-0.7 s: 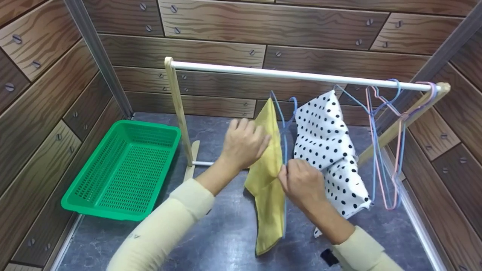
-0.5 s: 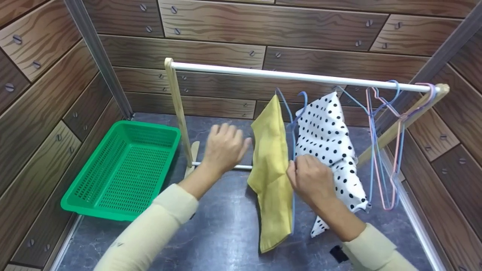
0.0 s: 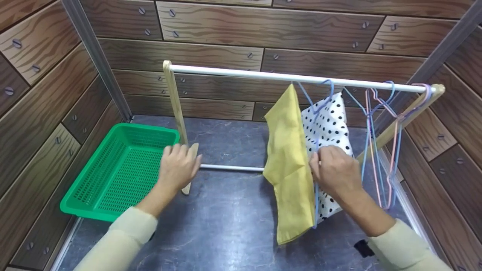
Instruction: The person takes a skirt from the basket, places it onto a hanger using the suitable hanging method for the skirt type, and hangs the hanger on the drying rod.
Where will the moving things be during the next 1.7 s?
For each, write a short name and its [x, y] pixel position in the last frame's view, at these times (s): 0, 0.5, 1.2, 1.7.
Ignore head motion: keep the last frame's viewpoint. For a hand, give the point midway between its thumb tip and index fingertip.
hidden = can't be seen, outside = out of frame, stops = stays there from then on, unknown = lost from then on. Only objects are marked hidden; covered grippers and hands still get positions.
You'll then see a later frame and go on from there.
yellow skirt: [290, 166] [306, 161] [324, 161] [341, 167]
blue plastic hanger: [316, 128] [338, 122] [362, 124] [391, 132]
left hand: [204, 157] [171, 181] [170, 190] [170, 190]
right hand: [325, 161] [343, 154] [366, 155] [395, 160]

